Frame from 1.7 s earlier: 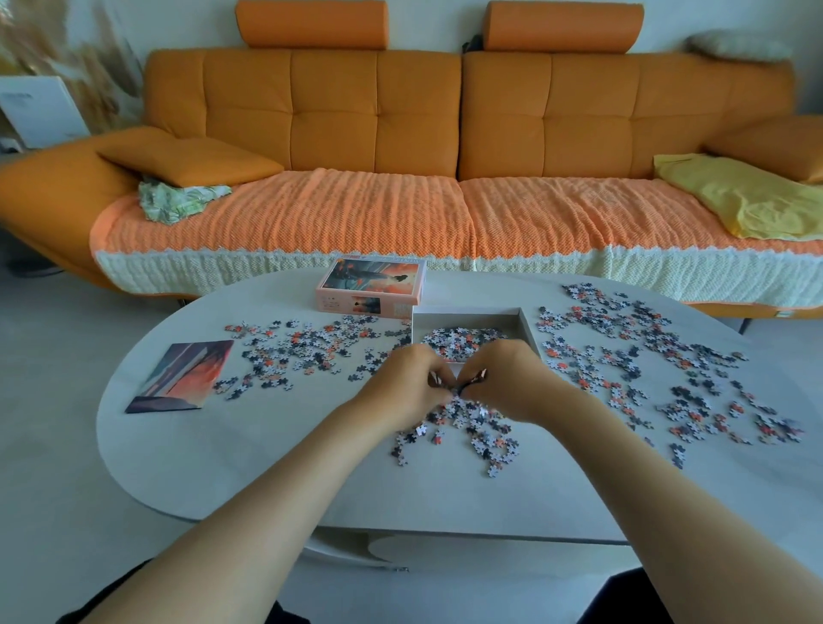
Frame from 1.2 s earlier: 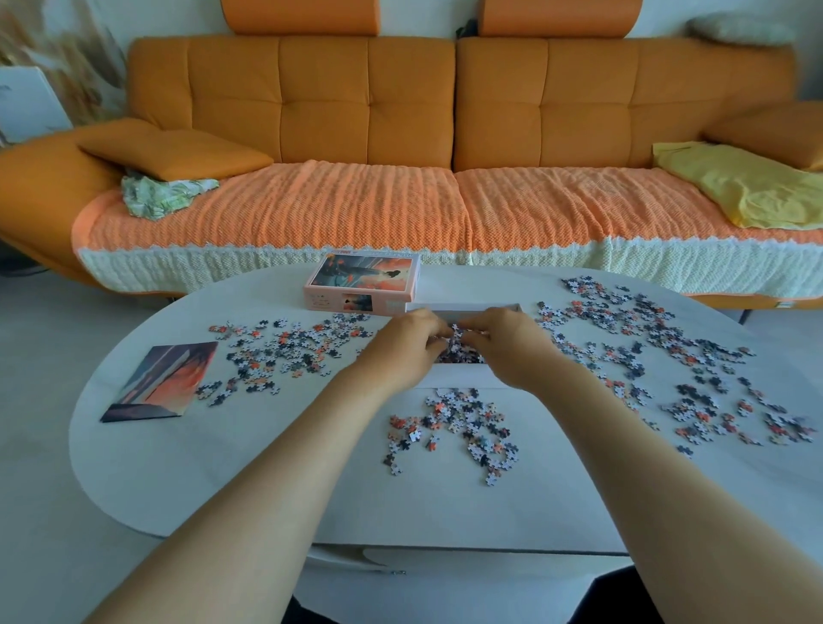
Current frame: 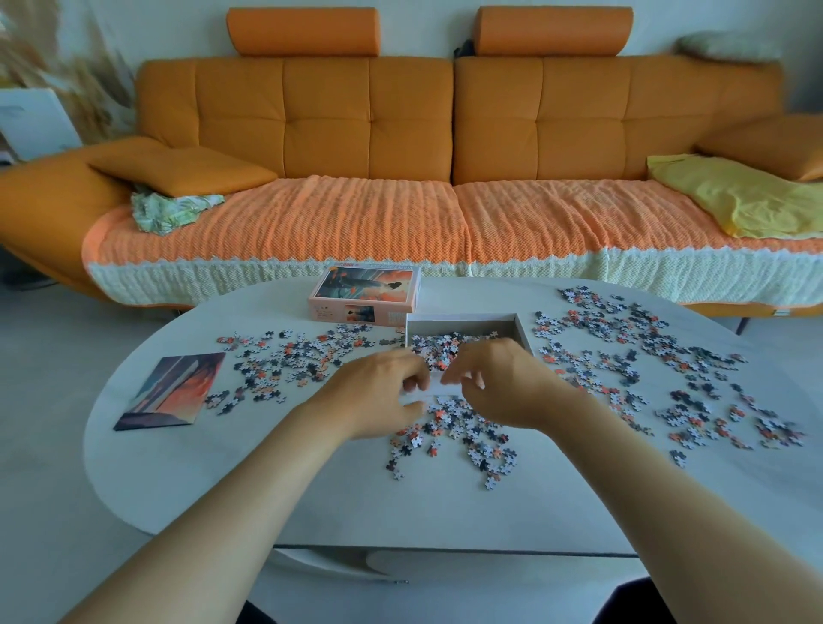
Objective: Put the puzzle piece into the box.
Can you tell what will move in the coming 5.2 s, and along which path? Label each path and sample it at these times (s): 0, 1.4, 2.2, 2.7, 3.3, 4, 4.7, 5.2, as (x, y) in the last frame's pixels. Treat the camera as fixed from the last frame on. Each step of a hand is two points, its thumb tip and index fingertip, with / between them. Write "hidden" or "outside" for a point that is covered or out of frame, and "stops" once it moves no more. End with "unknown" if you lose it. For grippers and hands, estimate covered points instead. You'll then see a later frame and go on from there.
handful of puzzle pieces: (453, 427) (461, 430) (449, 406) (458, 348) hidden hidden hidden hidden
handful of puzzle pieces: hidden hidden hidden (462, 430) (462, 430) (462, 430) (480, 432) (463, 430)
left hand: (430, 399)/(429, 383) (429, 450)/(435, 396) (435, 415)/(441, 404) (443, 345)/(451, 341) (443, 369)/(447, 346) (433, 431)/(445, 410) (498, 464)/(490, 426) (468, 461)/(463, 414)
right hand: (470, 377)/(441, 378) (467, 458)/(469, 391) (456, 417)/(450, 406) (466, 338)/(459, 332) (468, 357)/(452, 354) (500, 401)/(462, 397) (487, 462)/(478, 413) (465, 459)/(470, 412)

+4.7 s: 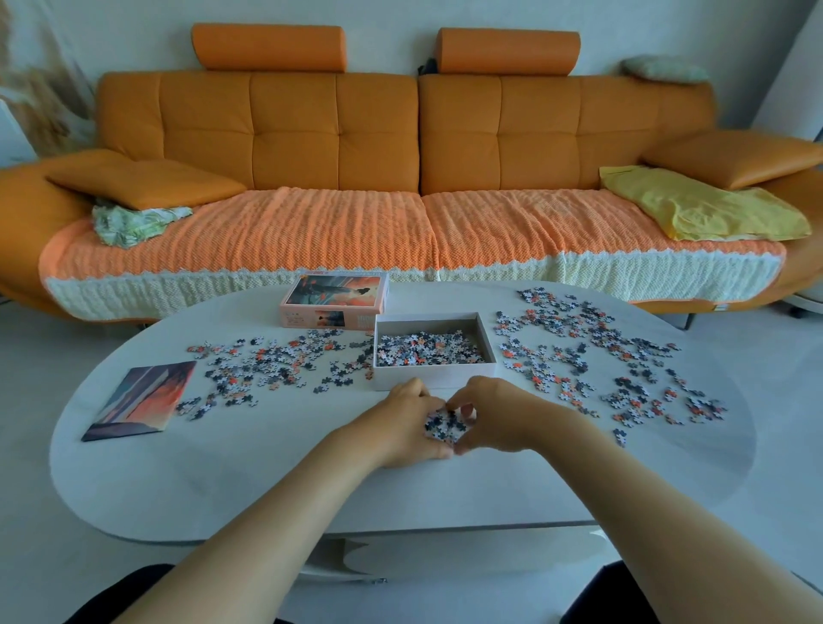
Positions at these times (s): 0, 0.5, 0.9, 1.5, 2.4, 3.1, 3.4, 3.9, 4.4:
handful of puzzle pieces: (445, 423) (429, 422) (421, 418) (423, 331) hidden hidden hidden hidden hidden
left hand: (460, 450)/(453, 417) (433, 450)/(428, 408) (417, 429)/(428, 422) (421, 337)/(424, 328) (412, 413)/(410, 390) (412, 445)/(403, 433) (402, 440)/(392, 423) (410, 437)/(413, 414) (407, 432)/(413, 414)
right hand: (450, 449)/(442, 406) (430, 448)/(435, 405) (433, 435)/(431, 430) (427, 341)/(427, 336) (435, 411)/(415, 393) (435, 437)/(423, 416) (425, 441)/(421, 400) (413, 442)/(418, 416) (419, 428)/(419, 428)

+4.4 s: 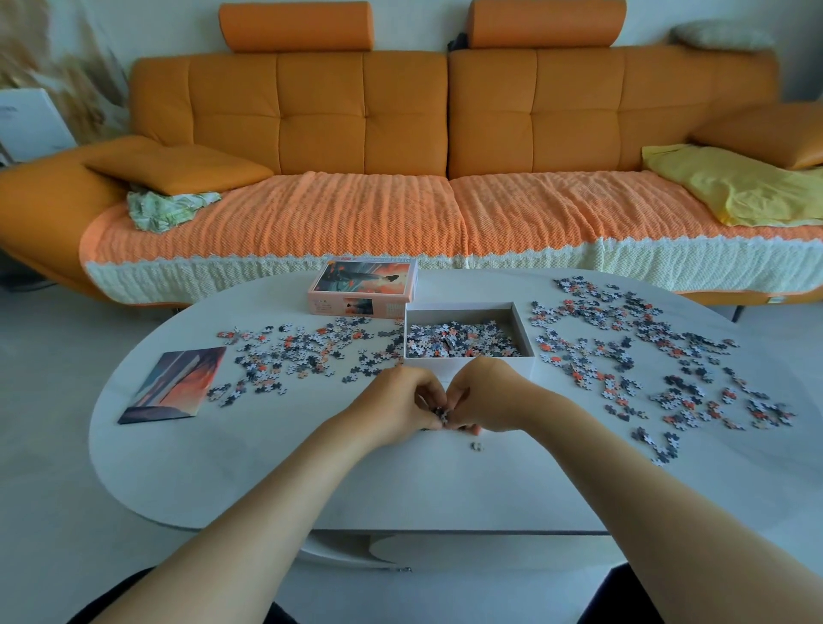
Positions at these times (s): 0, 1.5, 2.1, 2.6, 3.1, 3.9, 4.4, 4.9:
few puzzle pieces: hidden (445, 421) (447, 418) (447, 403) (459, 337) hidden hidden hidden
dark puzzle piece: hidden hidden hidden hidden (424, 425) (423, 422) (437, 356) hidden
light puzzle piece: hidden hidden hidden hidden (459, 408) (460, 412) (478, 330) hidden
left hand: (439, 427)/(446, 408) (430, 436)/(445, 404) (442, 423)/(449, 415) (441, 401)/(436, 411) (441, 333)/(443, 336) (434, 424)/(438, 415) (446, 362)/(446, 361) (445, 345)/(446, 353)
right hand: (452, 424)/(452, 423) (473, 458)/(465, 425) (455, 429)/(446, 421) (463, 399)/(469, 411) (488, 334)/(485, 346) (461, 412)/(457, 407) (479, 329)/(479, 335) (449, 364)/(442, 345)

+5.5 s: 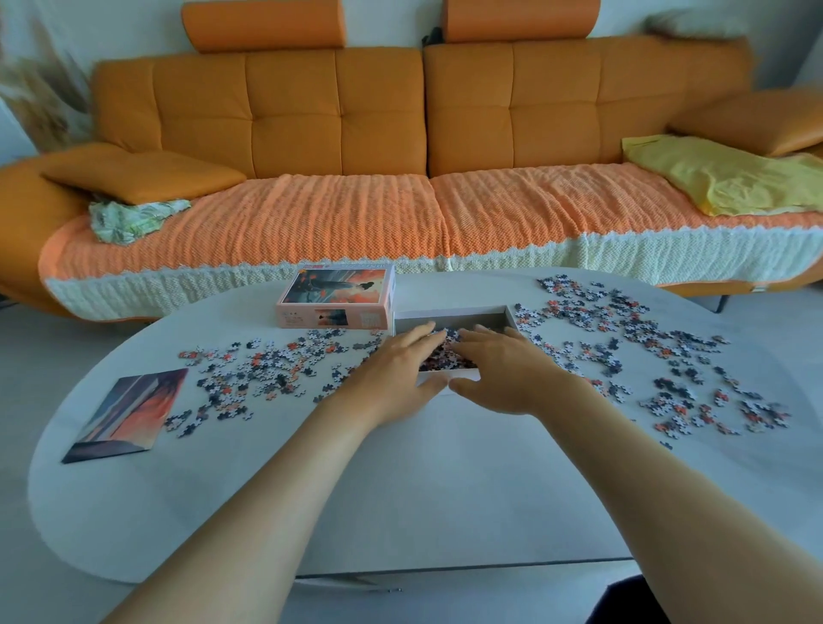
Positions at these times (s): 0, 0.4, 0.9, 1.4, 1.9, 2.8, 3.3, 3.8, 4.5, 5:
pile of puzzle pieces: (253, 372) (253, 372) (282, 374) (266, 394) (302, 409) (401, 447) (443, 448) (431, 441) (430, 418) (450, 343)
left hand: (450, 373)/(445, 325) (329, 366)/(314, 329) (277, 420)/(259, 367) (268, 418)/(233, 360) (305, 440)/(283, 370) (418, 472)/(395, 398) (463, 431)/(450, 373) (425, 451)/(430, 406) (417, 417)/(423, 412) (436, 344)/(439, 339)
right hand: (448, 376)/(446, 341) (354, 389)/(334, 356) (285, 410)/(292, 366) (262, 392)/(255, 361) (296, 400)/(296, 366) (404, 445)/(391, 405) (469, 420)/(445, 406) (435, 452)/(436, 400) (437, 441)/(434, 423) (466, 349)/(465, 345)

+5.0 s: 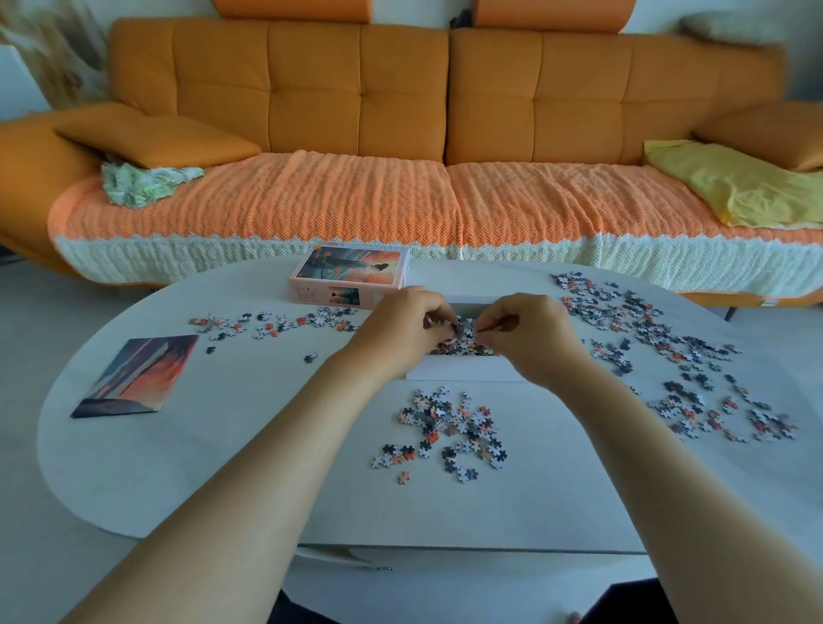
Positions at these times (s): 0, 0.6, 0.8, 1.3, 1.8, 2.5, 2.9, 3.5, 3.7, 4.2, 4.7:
handful of puzzle pieces: (445, 425) (445, 425) (445, 425) (455, 419) (453, 406) (462, 332) hidden hidden hidden hidden hidden
handful of puzzle pieces: hidden hidden hidden hidden hidden (447, 434) (447, 434) (452, 435) (451, 423) (442, 416) (439, 403)
left hand: (452, 329)/(455, 324) (453, 369)/(454, 362) (458, 444)/(447, 382) (451, 433)/(451, 385) (437, 409)/(449, 405) (453, 327)/(455, 326) (462, 394)/(470, 379) (447, 487)/(449, 386) (452, 445)/(458, 390) (436, 431)/(451, 404) (429, 403)/(444, 396)
right hand: (481, 336)/(481, 332) (477, 360)/(456, 361) (458, 428)/(442, 394) (465, 440)/(463, 383) (460, 410)/(455, 402) (476, 328)/(464, 328) (483, 388)/(469, 380) (465, 482)/(475, 393) (453, 448)/(463, 393) (441, 436)/(444, 400) (451, 410)/(445, 408)

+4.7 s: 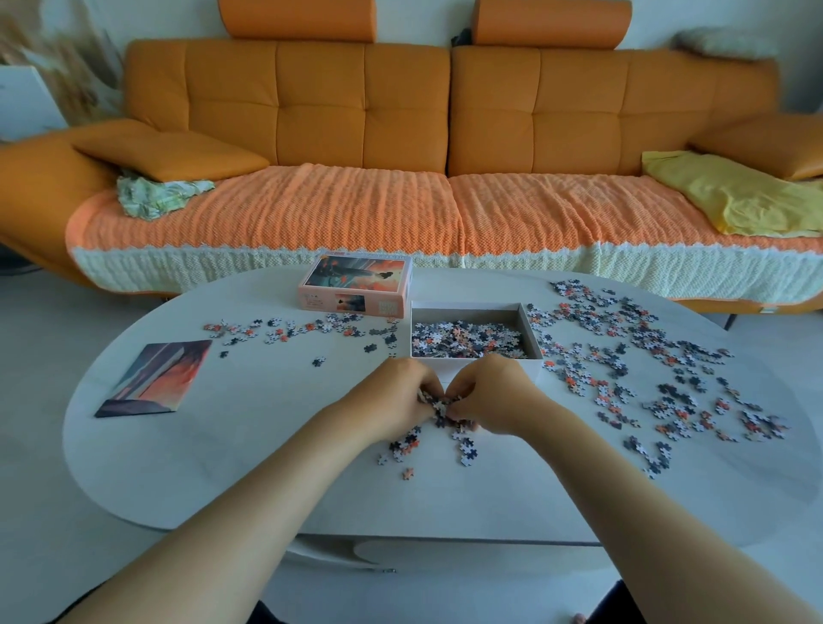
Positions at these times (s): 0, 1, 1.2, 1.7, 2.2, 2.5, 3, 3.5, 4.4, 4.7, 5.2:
handful of puzzle pieces: hidden (445, 426) (445, 426) (445, 426) (433, 430) (449, 425) (443, 427) (442, 422) (431, 408) (447, 335) (460, 339)
left hand: (432, 404)/(446, 397) (448, 360)/(450, 361) (455, 363)/(461, 346) (445, 373)/(451, 368) (418, 450)/(412, 419) (432, 441)/(437, 406) (424, 438)/(420, 415) (439, 448)/(438, 397) (423, 412)/(434, 401) (448, 348)/(449, 337) (454, 343)/(457, 336)
right hand: (453, 410)/(447, 408) (482, 359)/(471, 363) (481, 352)/(470, 351) (475, 361)/(450, 358) (464, 412)/(425, 416) (503, 406)/(478, 390) (470, 423)/(454, 390) (458, 443)/(452, 394) (440, 421)/(443, 412) (452, 353)/(458, 344) (481, 332)/(457, 327)

